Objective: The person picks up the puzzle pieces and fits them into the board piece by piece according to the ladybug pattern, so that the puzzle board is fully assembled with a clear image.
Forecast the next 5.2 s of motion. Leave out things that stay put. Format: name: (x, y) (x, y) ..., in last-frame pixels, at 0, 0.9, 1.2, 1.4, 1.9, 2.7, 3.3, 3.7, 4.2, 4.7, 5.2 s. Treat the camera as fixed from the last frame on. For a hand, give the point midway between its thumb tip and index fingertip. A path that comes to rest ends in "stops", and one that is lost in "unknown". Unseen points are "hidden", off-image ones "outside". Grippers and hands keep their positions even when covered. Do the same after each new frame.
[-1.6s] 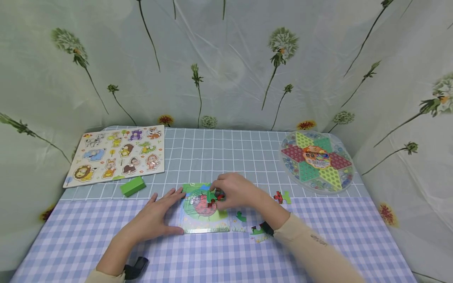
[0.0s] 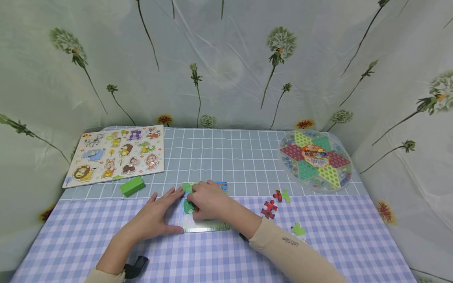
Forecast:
right hand: (193, 210) (190, 209) (190, 209) (190, 209) (190, 209) (190, 210) (197, 206) (219, 197) (244, 197) (259, 205) (263, 211)

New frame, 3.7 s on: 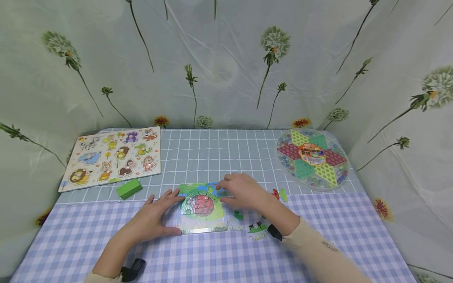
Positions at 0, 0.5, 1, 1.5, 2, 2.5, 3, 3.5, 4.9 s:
right hand: (216, 197) (241, 197) (257, 205) (260, 211) (260, 211) (262, 212) (264, 211) (265, 210) (263, 208)

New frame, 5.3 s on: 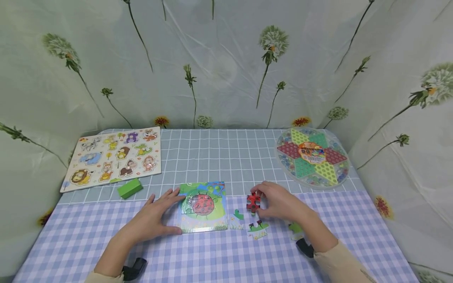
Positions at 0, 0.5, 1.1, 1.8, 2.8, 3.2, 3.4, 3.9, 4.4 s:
red spotted puzzle piece: (253, 202) (235, 199) (214, 199) (203, 204) stops
right hand: (253, 204) (233, 201) (212, 202) (202, 207) (200, 208) stops

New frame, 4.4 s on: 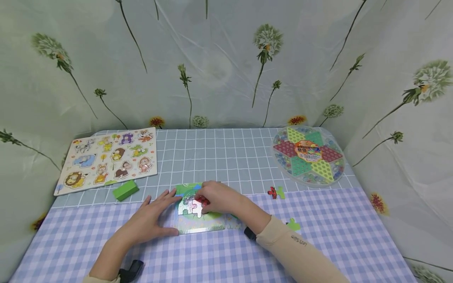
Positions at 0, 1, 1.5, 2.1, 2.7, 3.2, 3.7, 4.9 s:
left hand: (177, 216) (177, 215) (180, 217) (184, 222) stops
right hand: (196, 210) (220, 200) (242, 193) (266, 194) (274, 197) stops

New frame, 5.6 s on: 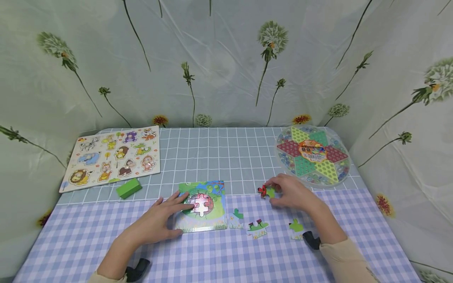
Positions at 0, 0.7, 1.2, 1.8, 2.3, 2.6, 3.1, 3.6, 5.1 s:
red and lime green puzzle piece: (266, 192) (249, 194) (233, 197) (217, 203) (214, 203) (213, 203) (213, 204) (213, 204) (218, 197)
right hand: (267, 195) (250, 198) (235, 201) (219, 206) (214, 207) (213, 207) (212, 206) (213, 207) (225, 204)

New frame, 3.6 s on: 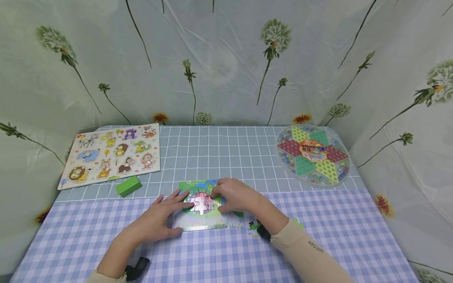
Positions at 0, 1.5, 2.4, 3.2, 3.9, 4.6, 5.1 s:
right hand: (213, 206) (225, 203) (234, 220) (235, 220) stops

